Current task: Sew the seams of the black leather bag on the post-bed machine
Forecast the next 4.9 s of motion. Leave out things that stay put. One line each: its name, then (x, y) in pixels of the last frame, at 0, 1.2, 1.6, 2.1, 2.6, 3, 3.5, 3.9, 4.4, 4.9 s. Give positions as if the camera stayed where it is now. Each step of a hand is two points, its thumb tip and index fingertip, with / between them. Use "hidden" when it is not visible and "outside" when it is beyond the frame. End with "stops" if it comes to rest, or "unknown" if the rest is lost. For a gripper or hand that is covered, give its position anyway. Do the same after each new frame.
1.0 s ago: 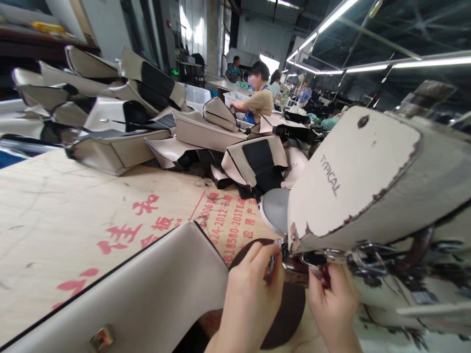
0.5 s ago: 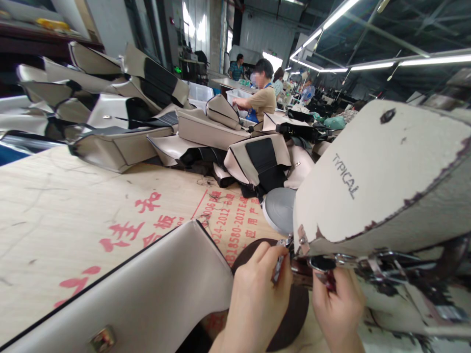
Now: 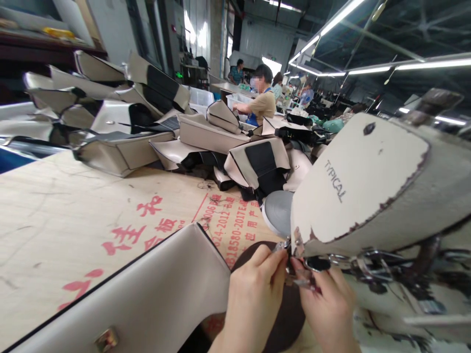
pink thread snips: (305, 282) (308, 273) (312, 273) (313, 282) (306, 271) (330, 288) (303, 267) (301, 267) (322, 290) (324, 288)
left hand: (282, 260)/(290, 262) (284, 264)/(291, 260) (286, 264)/(290, 264) (285, 263)/(291, 259) (288, 264)/(292, 251) (277, 279)/(280, 255) (285, 262)/(289, 257) (282, 261)/(285, 256) (279, 280)/(287, 256) unknown
right hand: (299, 266)/(299, 258) (299, 260)/(304, 262) (297, 263)/(304, 267) (307, 270)/(303, 269) (307, 260)/(304, 271) (327, 281)/(318, 272) (307, 264)/(302, 266) (305, 262)/(301, 270) (321, 285)/(310, 282) outside/(305, 326)

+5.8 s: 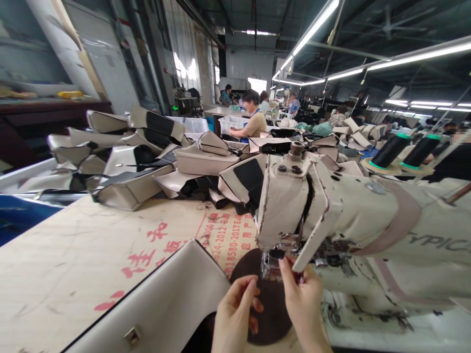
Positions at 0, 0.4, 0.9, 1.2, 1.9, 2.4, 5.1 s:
beige and black leather bag: (158, 309) (158, 309) (158, 309) (158, 309) (158, 309) (158, 309) (144, 337)
pink thread snips: (298, 277) (295, 275) (297, 276) (298, 276) (294, 276) (280, 275) (351, 266)
left hand: (258, 281)/(257, 281) (260, 282)/(259, 289) (257, 287)/(254, 289) (259, 290)/(258, 302) (261, 291)/(258, 306) (260, 259)/(266, 260) outside/(220, 324)
right hand: (285, 262)/(282, 263) (281, 265)/(282, 263) (282, 264)/(280, 264) (284, 264)/(282, 263) (281, 265)/(281, 263) (276, 271)/(274, 263) (349, 287)/(351, 265)

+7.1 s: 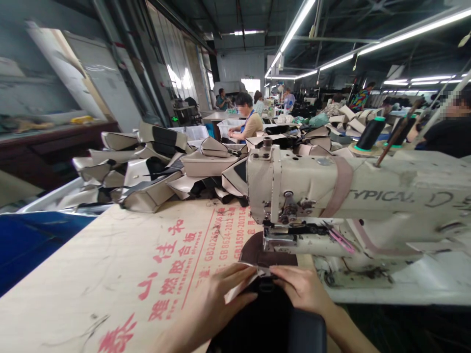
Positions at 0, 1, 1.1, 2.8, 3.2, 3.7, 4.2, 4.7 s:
beige and black leather bag: (261, 320) (262, 305) (262, 301) (241, 268) (237, 265) (219, 274) (220, 266) (221, 273)
left hand: (250, 289)/(261, 274) (245, 285)/(268, 281) (250, 279)/(266, 282) (254, 226)/(255, 227) unknown
right hand: (278, 280)/(266, 274) (270, 278)/(271, 286) (272, 276)/(269, 272) (266, 244)/(256, 248) (266, 237)/(258, 240) unknown

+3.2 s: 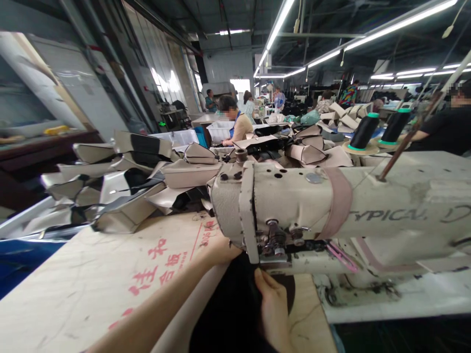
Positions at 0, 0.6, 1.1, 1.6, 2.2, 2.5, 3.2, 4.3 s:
beige and black leather bag: (221, 310) (199, 324) (200, 314) (201, 323) (203, 330) (202, 330) (200, 341) (205, 311)

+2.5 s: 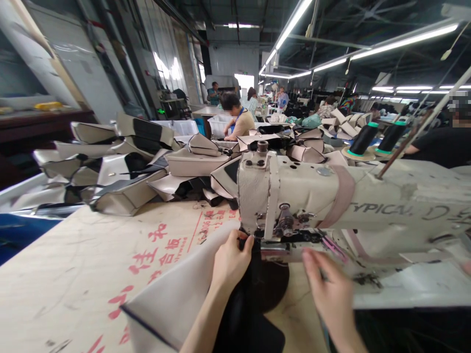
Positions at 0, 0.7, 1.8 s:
beige and black leather bag: (206, 299) (205, 307) (208, 284)
right hand: (310, 260)/(308, 252) (409, 281)/(414, 261) (402, 276)/(414, 254)

